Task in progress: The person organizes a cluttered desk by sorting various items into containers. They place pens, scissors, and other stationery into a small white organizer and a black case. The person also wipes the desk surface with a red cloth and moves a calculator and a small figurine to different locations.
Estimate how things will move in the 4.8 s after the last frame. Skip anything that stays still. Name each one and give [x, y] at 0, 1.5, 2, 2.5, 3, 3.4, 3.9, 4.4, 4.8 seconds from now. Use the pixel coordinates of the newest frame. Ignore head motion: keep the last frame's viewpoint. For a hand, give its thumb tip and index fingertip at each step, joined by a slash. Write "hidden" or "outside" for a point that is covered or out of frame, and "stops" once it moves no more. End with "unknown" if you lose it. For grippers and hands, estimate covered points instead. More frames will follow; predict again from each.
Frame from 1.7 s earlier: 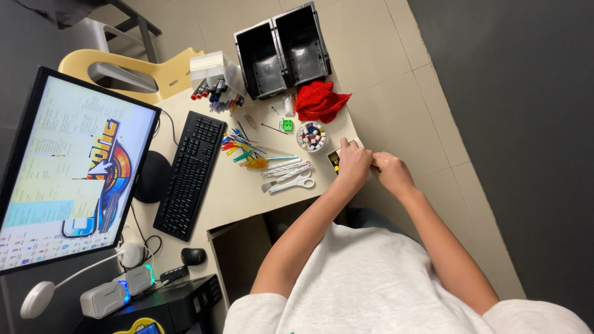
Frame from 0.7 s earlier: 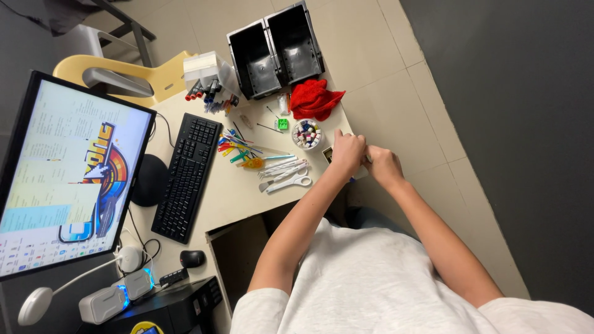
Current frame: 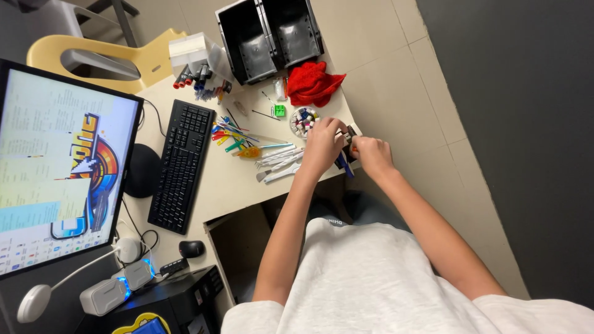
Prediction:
blue-handled scissors: [345, 162] [341, 153] [340, 155] [339, 151] [338, 151] [339, 151] [343, 151] [352, 157] [344, 162]
left hand: [342, 139]/[343, 130] [341, 169]/[333, 167] [348, 165]/[345, 161] [351, 165]/[345, 161] [350, 165]/[345, 158] [332, 162]/[327, 150] [330, 155]/[332, 145] [341, 167]/[344, 145] [343, 175]/[335, 145]
right hand: [354, 150]/[358, 147] [357, 146]/[362, 143] [358, 147]/[364, 144] [355, 149]/[359, 148] [359, 154]/[358, 156] [352, 161]/[351, 158] [348, 159]/[354, 158] [371, 166]/[366, 162] [347, 172]/[343, 150]

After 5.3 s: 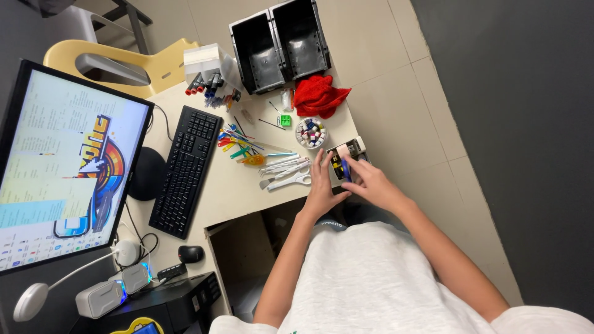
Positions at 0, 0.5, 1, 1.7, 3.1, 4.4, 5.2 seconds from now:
small white desk organizer: [349, 158] [351, 160] [348, 168] [351, 149] [365, 150] stops
bunch of white pen-like tools: [285, 167] [285, 167] [285, 167] [285, 167] [270, 168] stops
left hand: [349, 193]/[331, 152] [350, 180]/[326, 146] [346, 191]/[321, 161] [333, 178]/[319, 149] [247, 180]/[245, 174] [262, 169]/[273, 173] [268, 172]/[276, 172]
right hand: [345, 182]/[345, 154] [366, 165]/[367, 146] [361, 190]/[354, 145] [358, 166]/[347, 123] [285, 171]/[267, 159] [267, 171]/[266, 159] [271, 175]/[272, 166]

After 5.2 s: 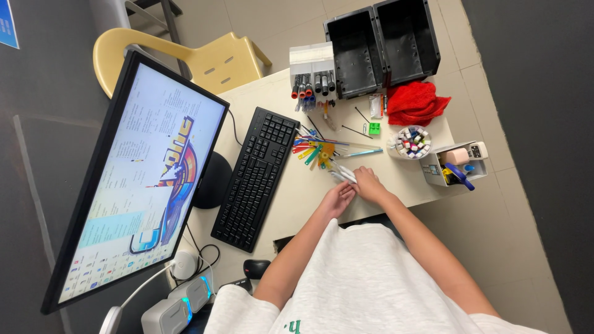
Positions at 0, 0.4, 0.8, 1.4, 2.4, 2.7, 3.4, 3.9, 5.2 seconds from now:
bunch of white pen-like tools: [344, 174] [344, 173] [359, 146] [366, 77] [352, 99] [349, 100] [357, 88] [354, 99] [348, 70]
white-handled scraper: hidden hidden hidden [381, 39] [340, 65] stops
white scissors: hidden hidden hidden [374, 127] [363, 155] [362, 153] [367, 147] [366, 158] [363, 154]
left hand: [346, 181]/[352, 181] [350, 176]/[353, 176] [366, 149]/[372, 151] [375, 77]/[377, 75] [362, 101]/[360, 103] [358, 102]/[357, 103] [362, 94]/[364, 98] [362, 103]/[363, 109] [359, 110]/[360, 104]
right hand: [353, 185]/[354, 175] [353, 185]/[350, 176] [369, 166]/[371, 152] [379, 69]/[378, 73] [340, 75]/[341, 64] [345, 69]/[346, 66] [363, 70]/[364, 73] [345, 74]/[349, 64] [350, 61]/[352, 53]

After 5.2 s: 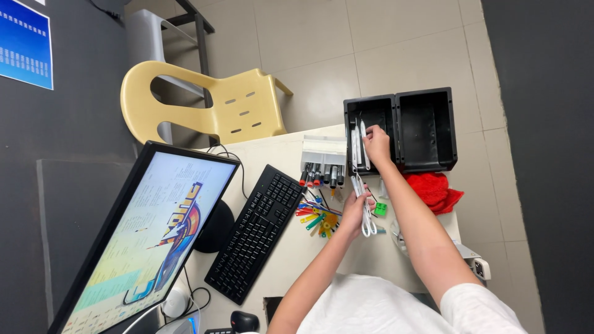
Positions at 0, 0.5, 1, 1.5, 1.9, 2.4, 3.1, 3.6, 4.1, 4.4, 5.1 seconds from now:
white scissors: [367, 216] [366, 209] [368, 203] [361, 210] [371, 196] [374, 170] [374, 129] [374, 129] [374, 140] stops
slim teal craft knife: [380, 231] [380, 231] [380, 231] [380, 231] [380, 231] [380, 231] [380, 231] [380, 231] [380, 231] [371, 234] [380, 165]
orange correction tape: [329, 224] [329, 224] [329, 224] [329, 224] [329, 224] [329, 224] [329, 224] [329, 222] [328, 220] [331, 223] [352, 216]
left hand: [365, 194]/[367, 186] [364, 188]/[370, 184] [368, 181]/[371, 173] [363, 190]/[368, 184] [368, 175]/[368, 175] [373, 166]/[370, 156] [353, 218]/[358, 212] [352, 215]/[358, 209] [321, 215]/[320, 208] [327, 236]/[328, 214] [356, 226]/[351, 203]
right hand: [364, 137]/[368, 130] [363, 145]/[366, 139] [365, 173]/[367, 166] [366, 145]/[370, 135] [372, 164]/[370, 165] [377, 174]/[378, 167] [370, 146]/[374, 132] [374, 155]/[377, 134] [363, 200]/[362, 201] [357, 231]/[354, 224] [380, 147]/[381, 130]

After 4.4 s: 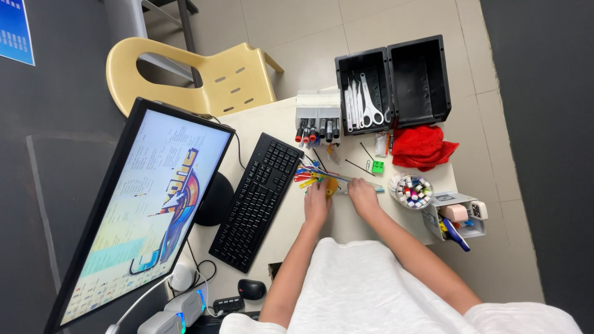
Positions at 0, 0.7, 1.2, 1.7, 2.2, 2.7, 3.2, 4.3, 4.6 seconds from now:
slim teal craft knife: [371, 190] [377, 120] [380, 80] [380, 95] stops
orange correction tape: [330, 186] [351, 176] [356, 176] [352, 180] [344, 192] [354, 194] [385, 198] [491, 248] [476, 237]
left hand: [328, 199]/[327, 178] [356, 187]/[349, 164] [360, 189]/[355, 166] [355, 190]/[351, 167] [343, 200]/[338, 185] [342, 189]/[343, 182] [362, 192]/[363, 186] [454, 243]/[464, 234] [453, 239]/[462, 232]
right hand: [357, 193]/[354, 187] [375, 106]/[376, 88] [375, 111]/[376, 105] [376, 131]/[375, 132] [349, 192]/[349, 183] [356, 199]/[359, 188] [390, 204]/[393, 188] [490, 252]/[494, 241] [476, 238]/[479, 232]

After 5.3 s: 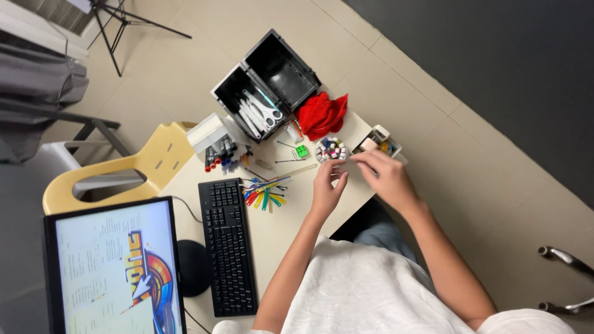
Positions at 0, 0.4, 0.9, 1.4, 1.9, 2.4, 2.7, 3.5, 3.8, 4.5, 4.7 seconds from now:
bunch of colorful plastic fasteners: [265, 193] [265, 193] [265, 193] [256, 193] [274, 204] [278, 201] [282, 199] [288, 199] stops
left hand: [346, 174]/[343, 163] [298, 202]/[295, 187] [278, 231]/[272, 226] [278, 238]/[275, 233] [293, 231]/[291, 227] [295, 232]/[294, 228] [300, 232]/[298, 227] [295, 243]/[293, 238] [287, 288]/[283, 284] outside outside
right hand: [362, 165]/[356, 157] [297, 210]/[288, 203] [284, 212]/[272, 201] [264, 210]/[244, 193] [288, 207]/[273, 209] [299, 208]/[291, 210] [304, 214]/[301, 212] [296, 245]/[282, 245] [287, 300]/[273, 303] outside outside

